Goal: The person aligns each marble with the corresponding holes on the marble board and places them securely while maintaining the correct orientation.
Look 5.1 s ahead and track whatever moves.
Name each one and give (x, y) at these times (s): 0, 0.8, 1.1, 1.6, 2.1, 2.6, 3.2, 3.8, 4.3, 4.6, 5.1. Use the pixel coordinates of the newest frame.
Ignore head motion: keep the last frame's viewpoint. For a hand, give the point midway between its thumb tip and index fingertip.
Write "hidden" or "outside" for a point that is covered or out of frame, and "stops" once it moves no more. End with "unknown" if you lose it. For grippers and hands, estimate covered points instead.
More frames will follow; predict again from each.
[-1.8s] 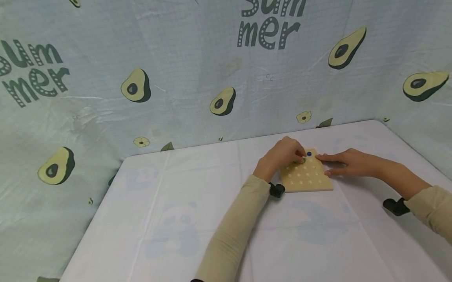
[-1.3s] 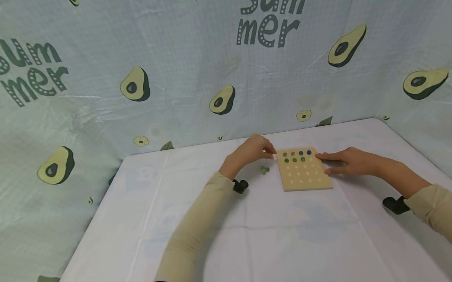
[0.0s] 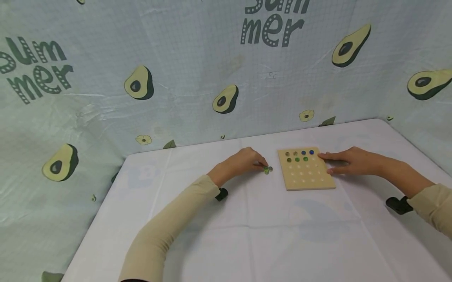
green glass marble: (266, 167) (265, 165) (265, 163) (265, 162) (269, 158) (274, 156) (278, 156) (289, 154) (293, 154) (296, 153) (304, 155)
left hand: (262, 169) (262, 166) (261, 164) (261, 163) (267, 160) (271, 157) (275, 157) (285, 155) (290, 155) (293, 156) (300, 158)

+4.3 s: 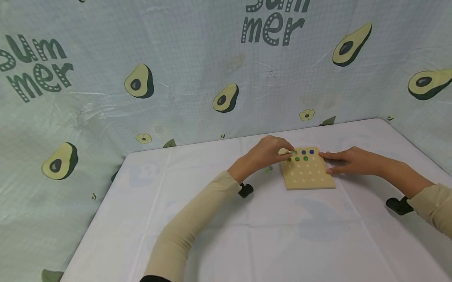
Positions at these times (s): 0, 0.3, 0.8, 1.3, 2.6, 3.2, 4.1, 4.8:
green glass marble: (293, 153) (296, 153) (304, 154) (310, 154) (316, 152) (314, 155) stops
left hand: (290, 154) (293, 155) (300, 157) (307, 157) (313, 154) (311, 156) (313, 157) (272, 162)

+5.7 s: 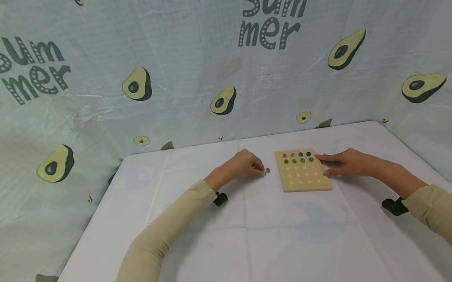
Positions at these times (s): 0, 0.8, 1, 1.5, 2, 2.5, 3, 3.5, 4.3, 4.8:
yellow-green glass marble: (264, 173) (264, 173) (265, 173) (266, 168) (267, 166) (269, 165) (274, 164) (280, 162) (287, 161) (286, 164)
left hand: (261, 174) (263, 175) (263, 175) (264, 170) (264, 167) (267, 166) (271, 165) (277, 163) (285, 164) (283, 165)

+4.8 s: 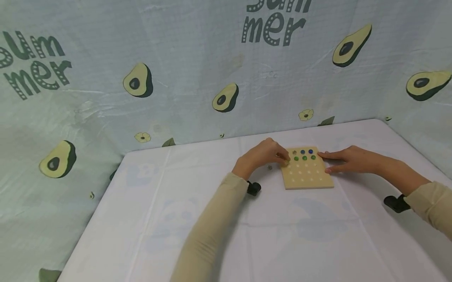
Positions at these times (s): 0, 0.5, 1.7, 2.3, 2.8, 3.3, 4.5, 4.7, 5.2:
dark glass marble: (270, 168) (270, 168) (270, 168) (270, 168) (270, 168) (271, 167) (280, 161) (283, 161) (289, 160)
left hand: (285, 164) (286, 165) (287, 167) (270, 166) (266, 170) (269, 170) (277, 163) (281, 163) (286, 163)

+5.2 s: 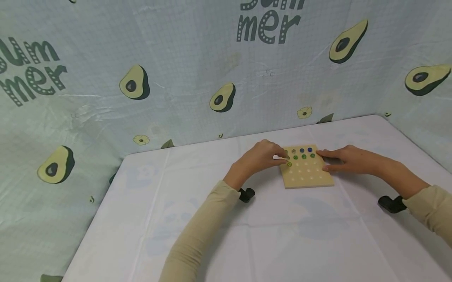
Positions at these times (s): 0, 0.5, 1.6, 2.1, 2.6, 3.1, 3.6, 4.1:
dark glass marble: (287, 159) (291, 159) (292, 159) (294, 159) (296, 160) stops
left hand: (284, 162) (288, 162) (289, 162) (291, 162) (294, 162) (295, 161) (296, 163) (296, 164)

